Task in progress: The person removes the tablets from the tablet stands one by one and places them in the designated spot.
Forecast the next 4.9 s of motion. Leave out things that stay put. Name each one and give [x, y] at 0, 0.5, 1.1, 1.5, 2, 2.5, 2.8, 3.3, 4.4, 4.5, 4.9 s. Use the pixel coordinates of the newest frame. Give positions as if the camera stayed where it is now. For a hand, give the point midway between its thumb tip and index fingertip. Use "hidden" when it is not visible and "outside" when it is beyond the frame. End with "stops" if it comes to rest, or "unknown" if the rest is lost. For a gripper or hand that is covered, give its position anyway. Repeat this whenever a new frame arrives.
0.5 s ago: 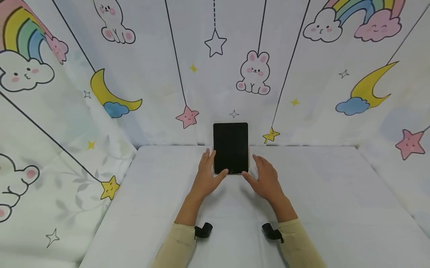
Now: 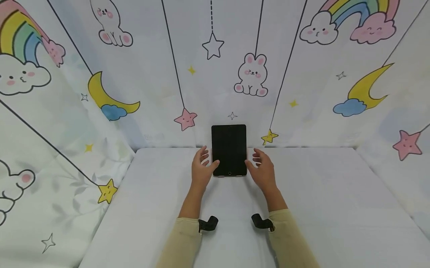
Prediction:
black tablet: [229, 150] [229, 150] [229, 150] [229, 150] [229, 148] [231, 144] [238, 141] [259, 145] [274, 167] stops
left hand: [214, 153] [215, 160] [217, 167] [216, 168] [216, 167] [218, 163] [224, 161] [245, 166] [260, 178] stops
right hand: [252, 155] [248, 161] [246, 168] [246, 169] [247, 167] [249, 160] [257, 157] [279, 160] [294, 177] stops

